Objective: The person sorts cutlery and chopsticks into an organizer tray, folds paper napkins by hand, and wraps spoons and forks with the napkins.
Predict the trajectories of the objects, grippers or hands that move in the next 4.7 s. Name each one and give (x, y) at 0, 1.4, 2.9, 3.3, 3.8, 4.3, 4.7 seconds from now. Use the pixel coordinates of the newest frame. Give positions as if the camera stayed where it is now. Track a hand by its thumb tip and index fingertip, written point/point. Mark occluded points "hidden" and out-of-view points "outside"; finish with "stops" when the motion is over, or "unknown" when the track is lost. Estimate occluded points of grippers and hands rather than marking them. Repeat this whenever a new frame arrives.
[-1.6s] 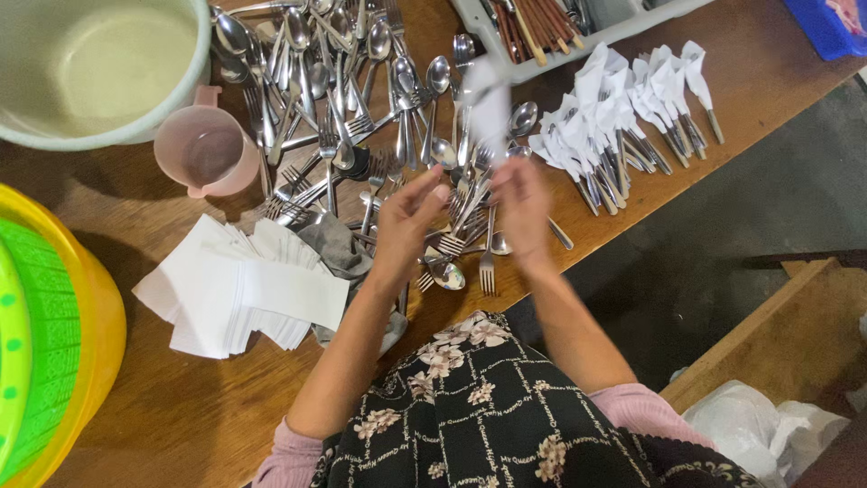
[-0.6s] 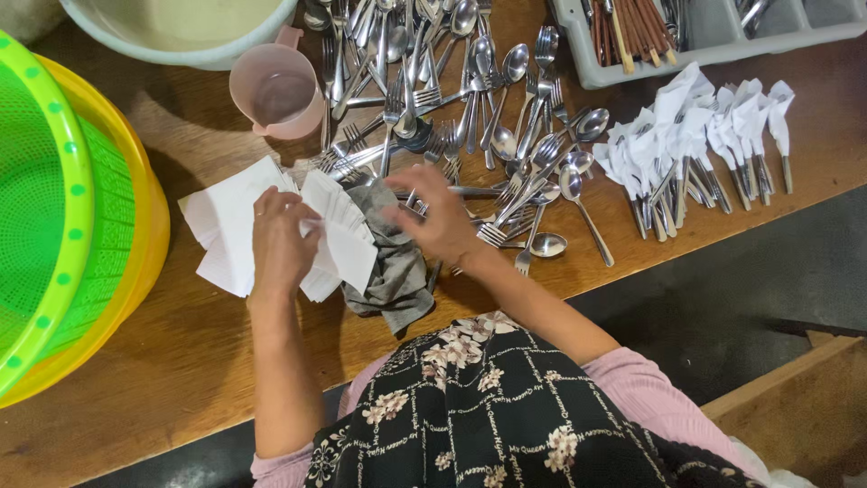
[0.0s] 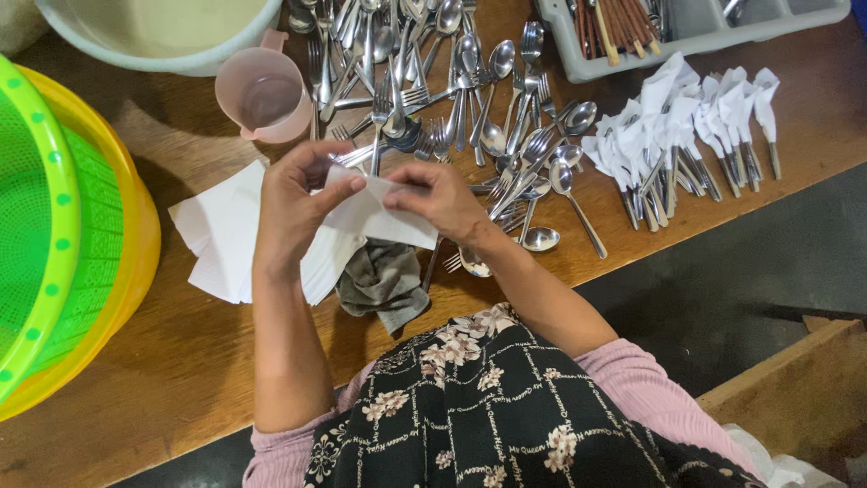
white paper napkin: (379, 210) (416, 195) (441, 178) (445, 211) (433, 212) (423, 150) (418, 140)
left hand: (366, 187)/(356, 164) (403, 162)/(393, 158) (398, 188)/(405, 176) (386, 186)/(399, 179) (381, 172)/(390, 159) (407, 177)/(421, 169) (395, 184)/(411, 184)
right hand: (387, 202)/(383, 191) (435, 157)/(434, 153) (470, 189)/(470, 163) (484, 169)/(479, 158) (471, 165)/(463, 158) (433, 223)/(415, 217) (451, 209)/(429, 202)

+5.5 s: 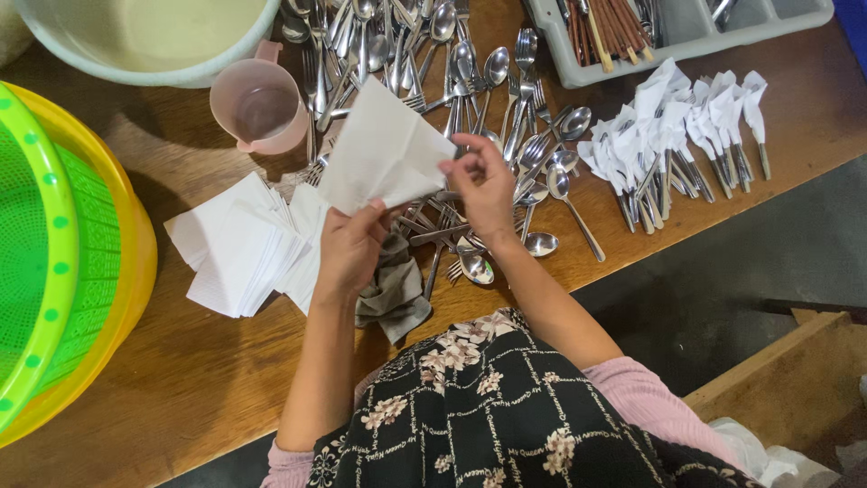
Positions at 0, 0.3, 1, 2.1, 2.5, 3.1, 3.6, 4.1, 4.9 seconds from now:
white paper napkin: (385, 152) (396, 154) (402, 202) (309, 182) (315, 172) (322, 151) (316, 166) (324, 165) (341, 159)
small steel spoon: hidden hidden hidden (388, 93) (398, 84) (445, 112) (442, 129) hidden hidden
steel spoon: hidden hidden hidden hidden hidden hidden hidden (422, 82) (433, 111)
left hand: (380, 202)/(376, 177) (388, 201)/(380, 177) (407, 221)/(399, 212) (318, 195)/(306, 185) (325, 185)/(315, 176) (334, 169)/(314, 153) (326, 181)/(307, 165) (336, 178)/(323, 167) (354, 174)/(345, 165)
right hand: (440, 164)/(449, 144) (426, 187)/(418, 174) (427, 215)/(428, 202) (384, 68)/(390, 72) (402, 100)/(413, 104) (451, 124)/(444, 125) (434, 150)/(436, 152) (411, 82)/(430, 84) (453, 140)/(448, 137)

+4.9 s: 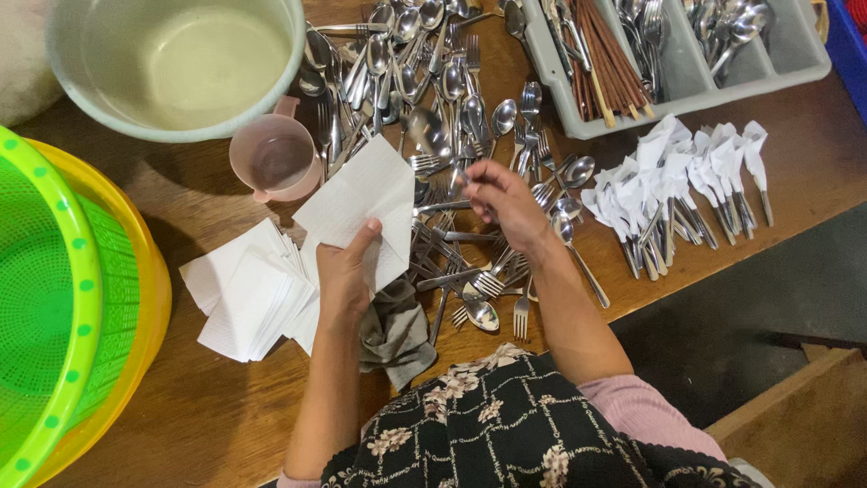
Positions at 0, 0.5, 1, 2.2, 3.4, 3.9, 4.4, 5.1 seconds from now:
white paper napkin: (362, 207) (340, 208) (336, 215) (381, 234) (404, 211) (402, 214) (367, 231) (382, 219)
steel spoon: (450, 161) (449, 185) hidden hidden hidden hidden hidden hidden
round steel soup spoon: hidden hidden (416, 122) (404, 251) (421, 238) (411, 261) (383, 268) (401, 260)
left hand: (375, 223)/(364, 211) (355, 224)/(337, 206) (348, 230)/(332, 214) (389, 261)/(386, 246) (400, 258)/(396, 221) (397, 227)/(402, 221) (348, 239)/(362, 229) (362, 226)/(376, 213)
right hand: (469, 189)/(464, 186) (467, 206)/(456, 199) (410, 136)/(425, 125) (424, 264)/(422, 251) (438, 253)/(435, 239) (430, 278)/(427, 263) (454, 301)/(445, 296) outside

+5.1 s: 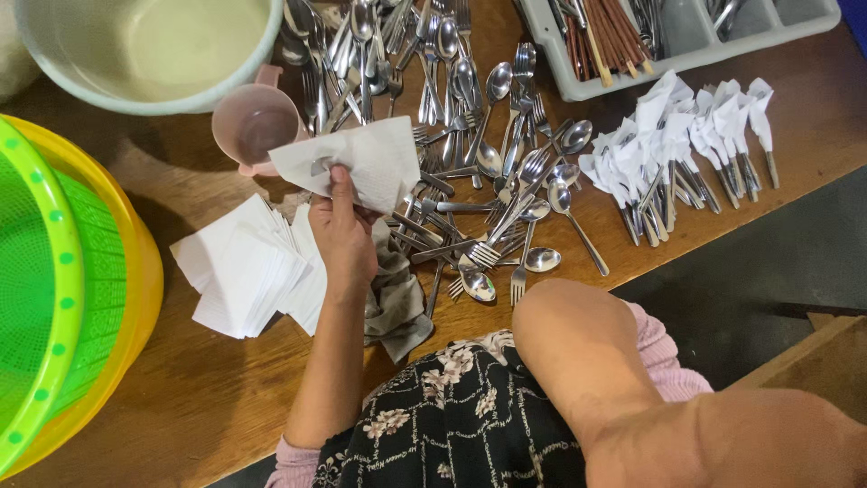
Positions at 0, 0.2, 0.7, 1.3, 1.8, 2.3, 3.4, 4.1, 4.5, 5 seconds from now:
white paper napkin: (354, 163) (348, 151) (355, 151) (348, 148) (325, 150) (326, 145) (390, 133) (386, 123) (366, 150) (384, 128)
round steel soup spoon: (377, 206) (371, 195) (377, 197) (371, 197) (353, 192) (353, 186) (410, 173) (423, 167) (416, 195) (427, 178)
steel fork: hidden hidden hidden hidden (414, 181) (429, 152) (406, 164) (423, 165) (416, 194) (427, 177)
left hand: (333, 170)/(348, 158) (329, 162)/(346, 152) (335, 163)/(352, 154) (331, 163)/(347, 155) (304, 156)/(328, 152) (308, 153)/(328, 152) (369, 141)/(392, 135) (394, 144)/(388, 124) (370, 135)/(379, 122) (429, 170)/(439, 157)
right hand: outside outside outside outside (412, 164)/(416, 149) (419, 157)/(431, 163) (442, 185)/(432, 162) (450, 195)/(437, 164) (432, 218)/(420, 183) (440, 197)/(434, 170)

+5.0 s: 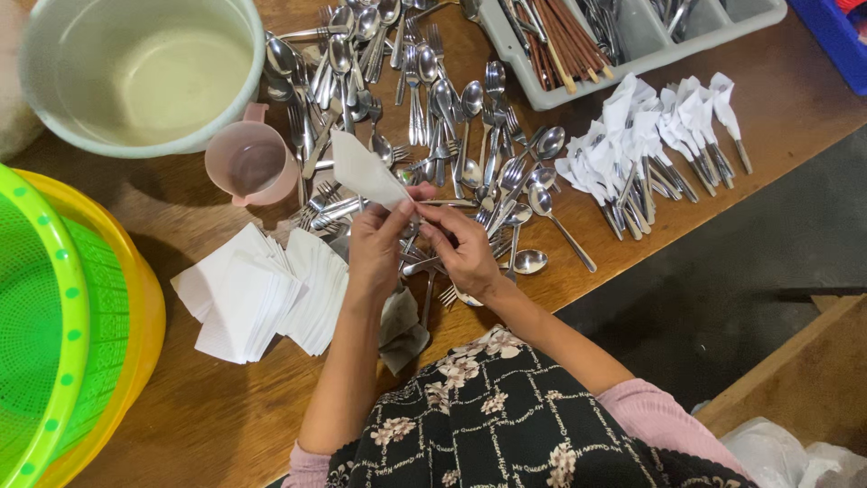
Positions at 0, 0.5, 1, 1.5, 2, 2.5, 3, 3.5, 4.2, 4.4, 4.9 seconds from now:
white paper napkin: (366, 172) (389, 152) (458, 149) (556, 130) (639, 105) (612, 114) (677, 121) (663, 128) hidden hidden hidden
round steel soup spoon: (410, 213) (428, 206) (486, 215) (574, 200) (640, 180) (629, 177) (682, 170) hidden hidden hidden hidden
steel fork: (410, 211) (428, 205) (486, 214) (575, 198) (641, 178) (629, 175) (682, 169) hidden hidden hidden hidden
white paper napkin: hidden hidden hidden hidden hidden hidden hidden hidden (250, 300) (247, 303) (281, 253)
left hand: (411, 205)/(420, 192) (423, 189)/(433, 190) (488, 192)/(495, 194) (576, 173)/(580, 186) (659, 150)/(659, 169) (638, 158)/(644, 169) (593, 160)/(595, 151) (483, 187)/(487, 174) (239, 314)/(224, 304) (257, 306)/(238, 295) (260, 247)/(263, 240)
right hand: (424, 229)/(416, 205) (452, 224)/(439, 210) (496, 229)/(481, 236) (591, 212)/(574, 216) (643, 190)/(624, 198) (640, 186)/(626, 188) (681, 175)/(668, 176) (651, 167)/(661, 157) (325, 272)/(307, 249) (306, 271)/(291, 249) (305, 247)/(296, 222)

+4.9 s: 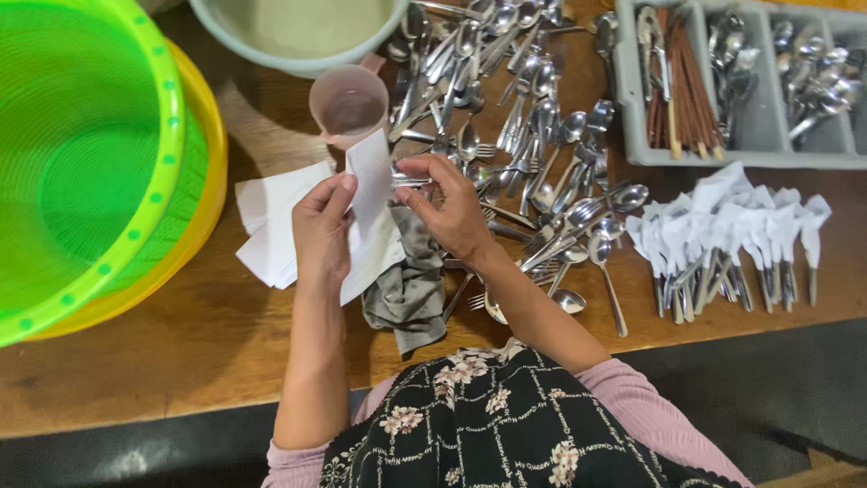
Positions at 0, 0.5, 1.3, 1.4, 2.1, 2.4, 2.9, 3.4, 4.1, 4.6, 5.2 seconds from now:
white paper napkin: (367, 192) (466, 160) (490, 192) (487, 190) (471, 185) (472, 178) (482, 140) (487, 113) (539, 161) (590, 177) (580, 115)
left hand: (350, 179)/(354, 173) (434, 164)/(455, 166) (478, 200)/(467, 155) (477, 201)/(468, 161) (449, 180)/(448, 167) (450, 172)/(446, 159) (454, 145)/(448, 127) (450, 108)/(445, 106) (540, 183)/(541, 118) (554, 199)/(565, 165) (544, 129)/(552, 141)
right hand: (399, 195)/(400, 168) (446, 197)/(463, 172) (501, 180)/(505, 188) (497, 181)/(503, 191) (485, 176)/(487, 182) (488, 170)/(489, 169) (497, 149)/(496, 143) (502, 137)/(498, 132) (575, 139)/(554, 145) (630, 137)/(596, 152) (669, 144)/(624, 103)

